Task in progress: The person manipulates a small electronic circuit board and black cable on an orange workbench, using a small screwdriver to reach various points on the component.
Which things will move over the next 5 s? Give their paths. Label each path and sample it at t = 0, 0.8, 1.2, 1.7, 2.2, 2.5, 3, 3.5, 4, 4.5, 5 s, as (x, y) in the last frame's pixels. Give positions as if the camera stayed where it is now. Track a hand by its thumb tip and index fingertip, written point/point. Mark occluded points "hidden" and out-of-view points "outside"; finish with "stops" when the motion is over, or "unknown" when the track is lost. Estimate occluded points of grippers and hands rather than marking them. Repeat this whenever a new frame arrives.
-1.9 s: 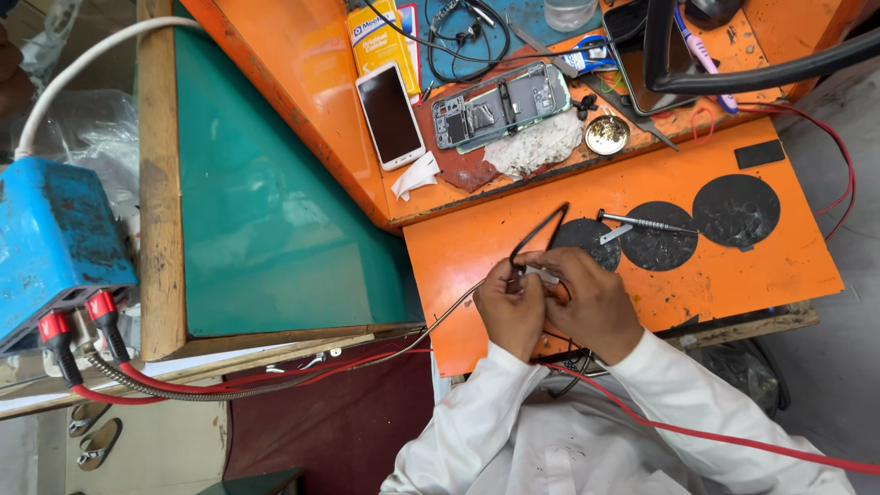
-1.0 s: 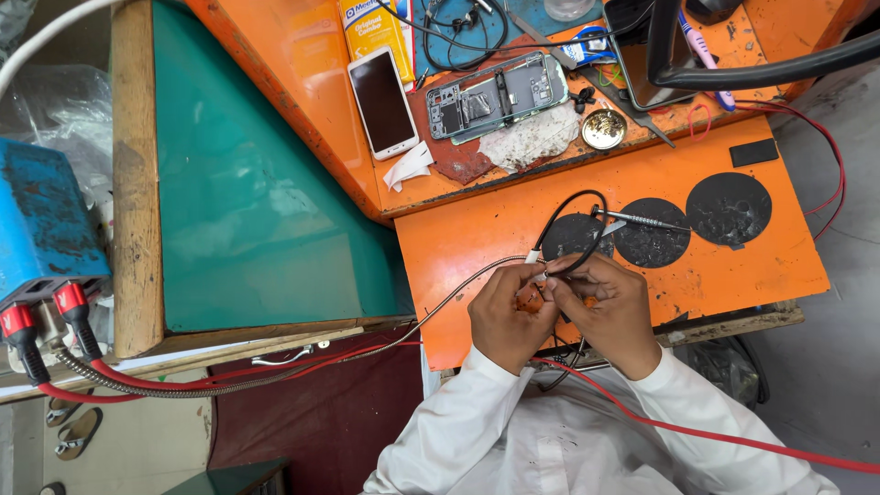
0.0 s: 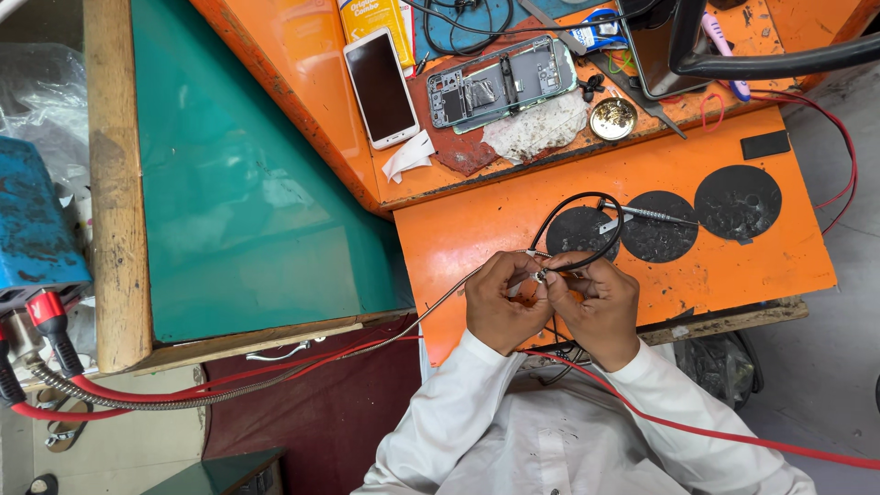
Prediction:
small circuit board with black cable: (540, 276) (530, 271) (534, 261) (540, 270) (543, 281) (554, 307) (563, 336) (574, 357) (575, 363) (574, 376) (579, 387)
white plastic cover strip: hidden (535, 272) (540, 259) (562, 248) (583, 201) (583, 210) stops
left hand: (545, 280)/(534, 267) (530, 281)/(530, 266) (540, 267)/(533, 258) (529, 262)/(527, 255) (522, 288)/(518, 264) (530, 311)/(525, 288) (536, 346)/(530, 311) (544, 365)/(540, 339) (544, 372)/(540, 344) (547, 383)/(538, 347) (550, 396)/(541, 367)
right hand: (551, 276)/(555, 263) (539, 285)/(538, 270) (540, 276)/(543, 264) (560, 249)/(550, 243) (581, 226)/(587, 206) (563, 327)/(572, 295) (571, 350)/(587, 324) (581, 369)/(599, 339) (583, 372)/(598, 342) (582, 385)/(602, 355) (585, 401)/(605, 367)

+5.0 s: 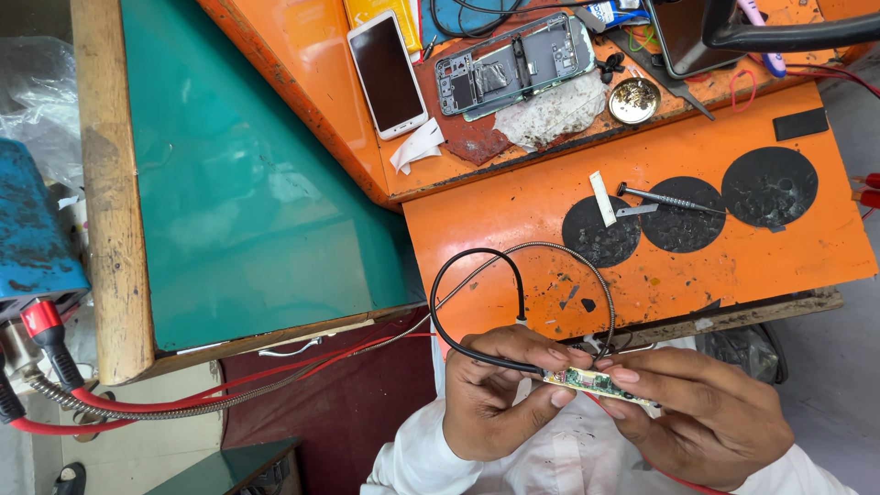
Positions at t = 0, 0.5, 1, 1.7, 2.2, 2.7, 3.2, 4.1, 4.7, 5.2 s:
small circuit board with black cable: (597, 385) (595, 384) (593, 384) (592, 380) (594, 382) (593, 383) (591, 377) (562, 322) (583, 346) (576, 339)
small silver screwdriver: (671, 201) (671, 201) (671, 201) (671, 201) (671, 201) (671, 201) (671, 201) (667, 199) (647, 223) (652, 185)
left hand: (566, 395)/(556, 366) (563, 392)/(554, 366) (562, 393)/(552, 366) (563, 388)/(554, 361) (565, 393)/(557, 358) (566, 398)/(558, 360) (562, 386)/(555, 353) (535, 331)/(520, 300) (549, 355)/(533, 336) (546, 348)/(532, 321)
right hand: (603, 400)/(625, 365) (601, 399)/(623, 368) (600, 398)/(623, 366) (600, 396)/(621, 363) (603, 398)/(620, 364) (601, 398)/(619, 366) (597, 394)/(616, 361) (683, 215)/(687, 200) (669, 243)/(662, 221) (665, 204)/(670, 196)

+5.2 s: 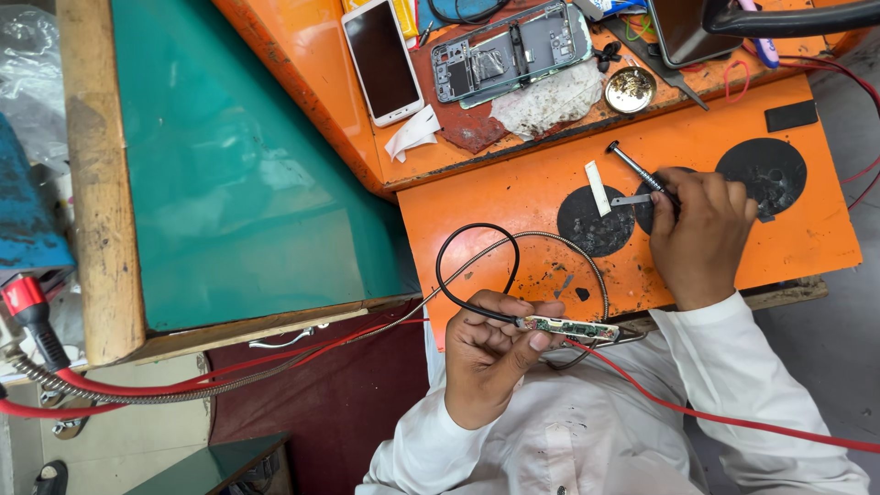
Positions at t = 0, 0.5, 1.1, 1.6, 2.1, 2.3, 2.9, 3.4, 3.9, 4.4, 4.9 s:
small circuit board with black cable: (571, 329) (558, 294) (551, 280) (556, 275) (550, 276) (545, 271) (539, 269) (538, 266) (539, 268) (536, 273) (542, 267)
small silver screwdriver: (646, 176) (732, 250) (638, 308) (634, 297) (620, 277) (611, 273) (603, 273) (609, 267) (589, 248) (558, 258) (574, 246)
left hand: (541, 338)/(527, 311) (534, 309)/(520, 284) (542, 297)/(531, 268) (541, 292)/(535, 271) (538, 289)/(537, 266) (533, 285)/(533, 263) (528, 282)/(527, 261) (527, 277)/(527, 255) (537, 278)/(535, 256) (534, 285)/(532, 270) (542, 286)/(541, 257)
right hand: (659, 196)/(664, 188) (681, 250)/(700, 240) (590, 305)/(598, 289) (591, 304)/(594, 281) (613, 294)/(605, 266) (610, 281)/(607, 251) (583, 285)/(571, 243) (596, 292)/(578, 253) (555, 274)/(565, 194) (543, 277)/(533, 217) (552, 273)/(563, 228)

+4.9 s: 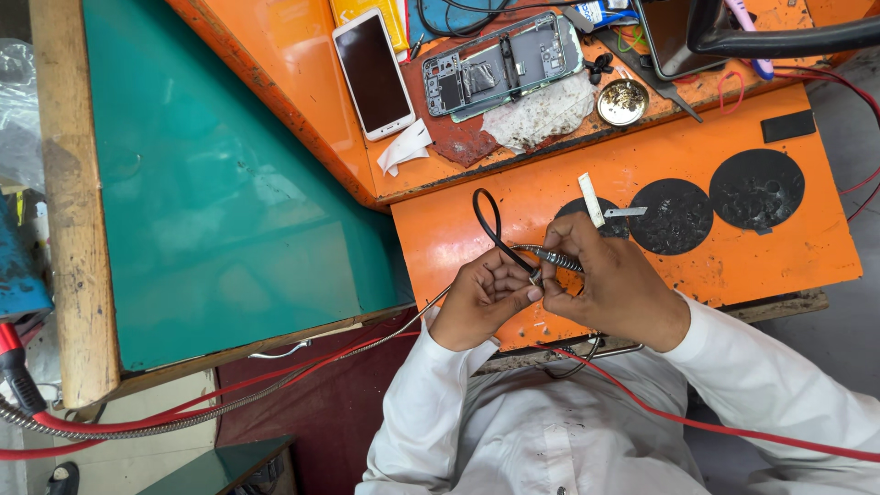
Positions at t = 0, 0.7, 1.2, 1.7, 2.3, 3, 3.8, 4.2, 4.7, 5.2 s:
small circuit board with black cable: (535, 278) (540, 297) (531, 279) (528, 288) (522, 286) (511, 284) (509, 288) (510, 287) (514, 287) (520, 287)
small silver screwdriver: (564, 261) (567, 272) (613, 231) (586, 219) (609, 210) (587, 299) (573, 323) (580, 326) (567, 318) (577, 313)
left hand: (535, 296)/(534, 267) (526, 277)/(544, 263) (511, 266)/(524, 255) (509, 273)/(520, 261) (509, 274)/(511, 261) (502, 279)/(511, 259) (497, 281)/(506, 261) (499, 283)/(506, 263) (509, 288)/(511, 266) (512, 285)/(512, 263)
right hand: (545, 284)/(555, 239) (543, 294)/(560, 262) (585, 241)/(597, 212) (575, 229)/(580, 202) (590, 217)/(591, 194) (574, 311)/(575, 286) (564, 336)/(565, 315) (565, 337)/(568, 317) (579, 331)/(567, 314) (575, 338)/(569, 294)

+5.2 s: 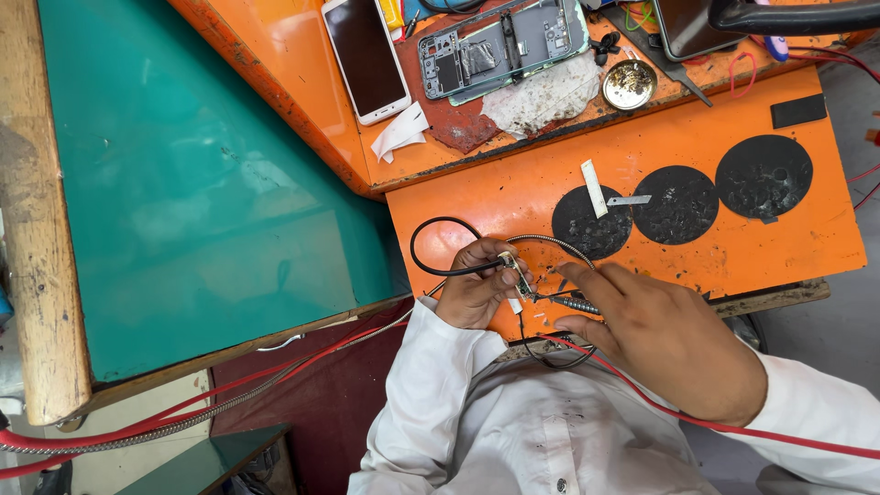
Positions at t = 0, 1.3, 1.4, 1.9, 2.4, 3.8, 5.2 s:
small circuit board with black cable: (518, 276) (518, 275) (517, 277) (515, 278) (514, 275) (519, 296) (544, 304)
small silver screwdriver: (579, 304) (618, 246) (629, 232) (639, 240) (649, 247) (653, 173) (688, 192)
small metal cutter blade: (628, 201) (628, 201) (628, 201) (628, 201) (628, 201) (626, 202) (570, 316)
left hand: (510, 275)/(509, 251) (510, 274)/(508, 251) (508, 275)/(508, 253) (505, 272)/(512, 250) (506, 269)/(509, 244) (505, 297)/(516, 259) (542, 318)/(538, 294)
right hand: (576, 330)/(570, 284) (604, 266)/(607, 241) (625, 250)/(625, 229) (618, 272)/(603, 228) (639, 256)/(626, 211) (655, 186)/(651, 155) (596, 328)/(583, 310)

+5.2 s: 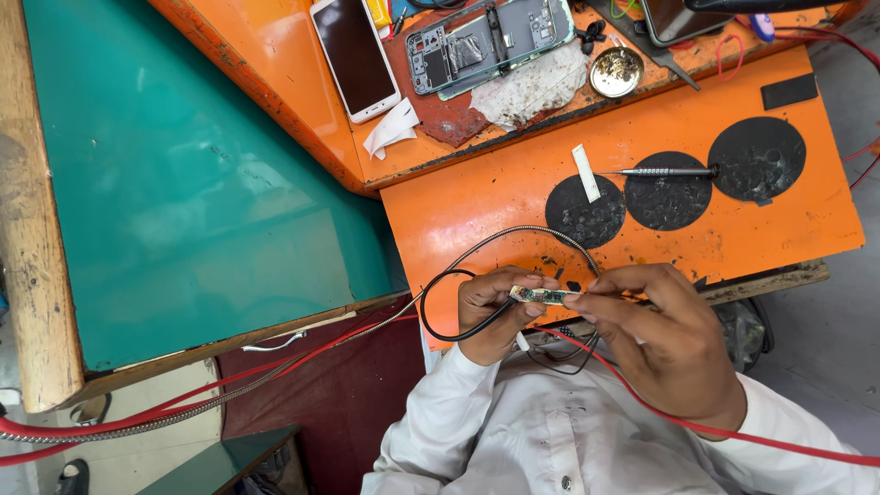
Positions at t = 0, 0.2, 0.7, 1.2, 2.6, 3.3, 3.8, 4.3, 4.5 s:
small circuit board with black cable: (545, 296) (547, 300) (552, 292) (540, 282) (576, 344) (590, 384) (582, 383) (590, 406) (590, 409)
cream plastic casing tray: hidden hidden hidden (559, 289) hidden (473, 201) stops
small metal cutter blade: (567, 301) (565, 306) hidden hidden (621, 162) stops
left hand: (542, 309)/(538, 285) (543, 312)/(535, 289) (548, 305)/(545, 285) (535, 290)/(534, 277) (419, 306)/(431, 287) (489, 251)/(493, 230) (566, 393)/(547, 373) (580, 415)/(556, 402) (580, 418)/(555, 410)
right hand: (595, 316)/(582, 298) (578, 323)/(573, 307) (575, 314)/(570, 303) (602, 293)/(607, 279) (609, 345)/(623, 334) (618, 395)/(639, 380) (624, 394)/(620, 368) (624, 420)/(632, 395) (621, 421)/(630, 399)

